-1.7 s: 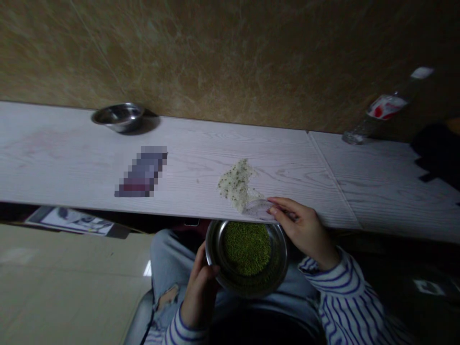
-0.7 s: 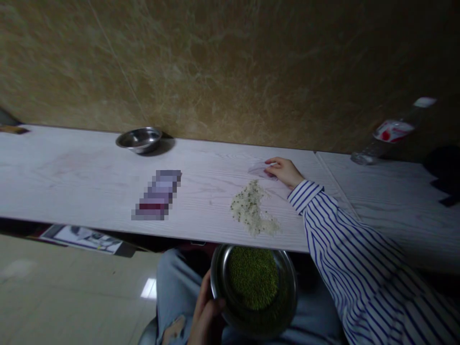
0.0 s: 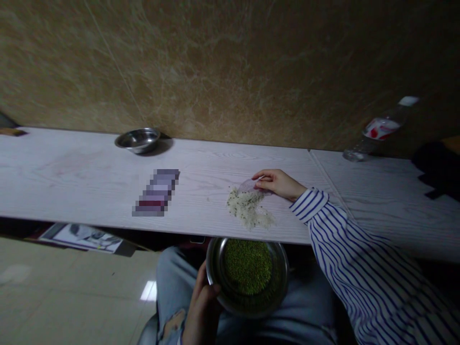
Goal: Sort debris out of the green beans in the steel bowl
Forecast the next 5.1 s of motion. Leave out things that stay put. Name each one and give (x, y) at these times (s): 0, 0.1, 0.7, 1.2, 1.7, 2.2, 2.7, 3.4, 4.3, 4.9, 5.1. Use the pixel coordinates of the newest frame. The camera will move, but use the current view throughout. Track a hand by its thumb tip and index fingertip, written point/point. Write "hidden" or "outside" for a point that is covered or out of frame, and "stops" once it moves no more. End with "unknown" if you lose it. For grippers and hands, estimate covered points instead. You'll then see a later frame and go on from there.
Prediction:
clear plastic protractor: (252, 186) (254, 190) (264, 199) (262, 213) (270, 194) (259, 197) (259, 204) (266, 227) (277, 222) (283, 227) (284, 226)
left hand: (218, 282)/(214, 256) (220, 282)/(215, 256) (220, 285)/(217, 256) (221, 284)/(217, 256) (221, 282)/(218, 257) (222, 283)/(218, 259) (221, 282)/(217, 257) (222, 282)/(220, 255) (225, 283)/(220, 259) stops
right hand: (255, 185)/(251, 181) (256, 188)/(253, 183) (273, 200)/(267, 193) (271, 212)/(264, 206) (278, 194)/(275, 188) (266, 197)/(261, 191) (267, 203)/(261, 197) (278, 227)/(270, 220) (288, 221)/(281, 214) (298, 228)/(291, 220) (297, 225)/(292, 218)

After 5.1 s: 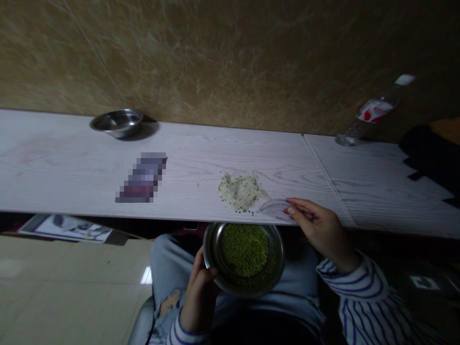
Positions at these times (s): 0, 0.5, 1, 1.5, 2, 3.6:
clear plastic protractor: (275, 209) (268, 207) (262, 206) (263, 206) (263, 206) (249, 206)
right hand: (288, 207)/(283, 201) (279, 206)/(274, 200) (274, 206)/(269, 199) (273, 206)/(268, 198) (273, 205)/(268, 198) (260, 205)/(254, 199)

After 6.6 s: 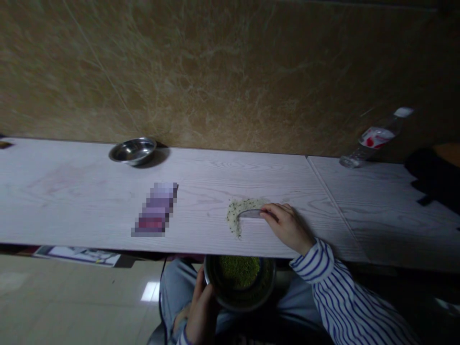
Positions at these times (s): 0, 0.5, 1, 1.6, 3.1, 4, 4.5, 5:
clear plastic protractor: (252, 214) (272, 192) (265, 199) (256, 205) (260, 222) (263, 234) (260, 246) (261, 242)
pile of rice mixed with green beans: (244, 209) (248, 209) (248, 209) (245, 213) (243, 218) stops
left hand: (220, 279)/(208, 259) (216, 279)/(206, 258) (220, 281)/(209, 259) (221, 281)/(211, 258) (221, 288)/(212, 261) stops
right hand: (262, 213)/(259, 212) (275, 191)/(278, 189) (268, 198)/(271, 195) (260, 205)/(262, 202) (269, 225)/(268, 220) (271, 235)/(270, 230) (271, 246)/(268, 241) (272, 243)/(269, 239)

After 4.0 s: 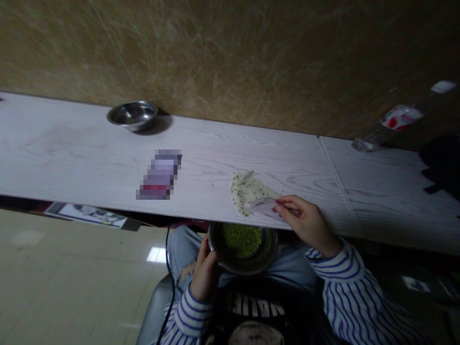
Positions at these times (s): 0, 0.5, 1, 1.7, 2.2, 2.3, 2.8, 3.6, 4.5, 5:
clear plastic protractor: (267, 206) (263, 217) (263, 214) (263, 213) (264, 214) (261, 216) (263, 210) (251, 218) (258, 195) (257, 204)
right hand: (275, 208)/(273, 203) (274, 217)/(271, 213) (275, 215)/(272, 211) (274, 215)/(271, 211) (274, 214)/(272, 210) (273, 215)/(270, 211) (275, 211)/(273, 207) (262, 216)/(258, 212) (267, 196)/(265, 192) (269, 206)/(267, 201)

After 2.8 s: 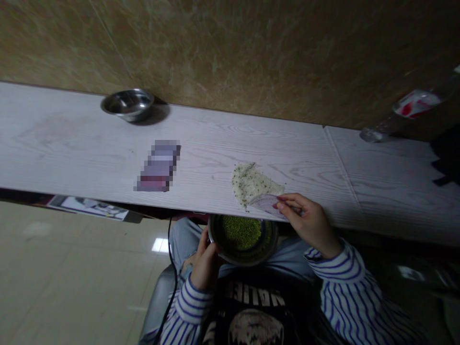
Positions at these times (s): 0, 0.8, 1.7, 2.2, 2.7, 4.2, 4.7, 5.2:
clear plastic protractor: (266, 203) (253, 210) (260, 187) (260, 197) (269, 208) (248, 197) (268, 189) (267, 195)
right hand: (278, 204)/(276, 200) (265, 208)/(260, 205) (270, 189)/(268, 184) (272, 199)/(270, 194) (281, 209)/(278, 205) (259, 199)/(255, 194) (278, 192)/(276, 186) (277, 198)/(275, 193)

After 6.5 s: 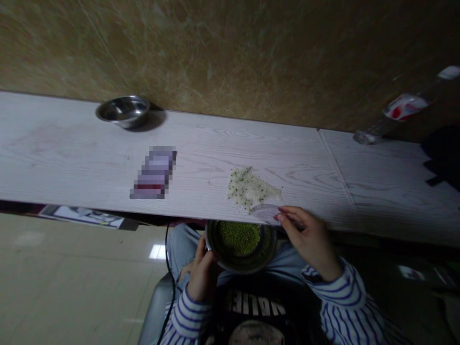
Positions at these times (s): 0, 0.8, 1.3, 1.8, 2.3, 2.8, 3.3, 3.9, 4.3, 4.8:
clear plastic protractor: (267, 214) (258, 212) (272, 203) (271, 208) (273, 207) (271, 213) (270, 214) (267, 215) (266, 209) (264, 209)
right hand: (279, 215)/(277, 211) (272, 213)/(268, 209) (282, 204)/(280, 201) (282, 210)/(280, 206) (283, 210)/(281, 206) (284, 214)/(282, 211) (283, 215)/(281, 212) (279, 216)/(277, 212) (278, 210)/(275, 206) (275, 210)/(272, 207)

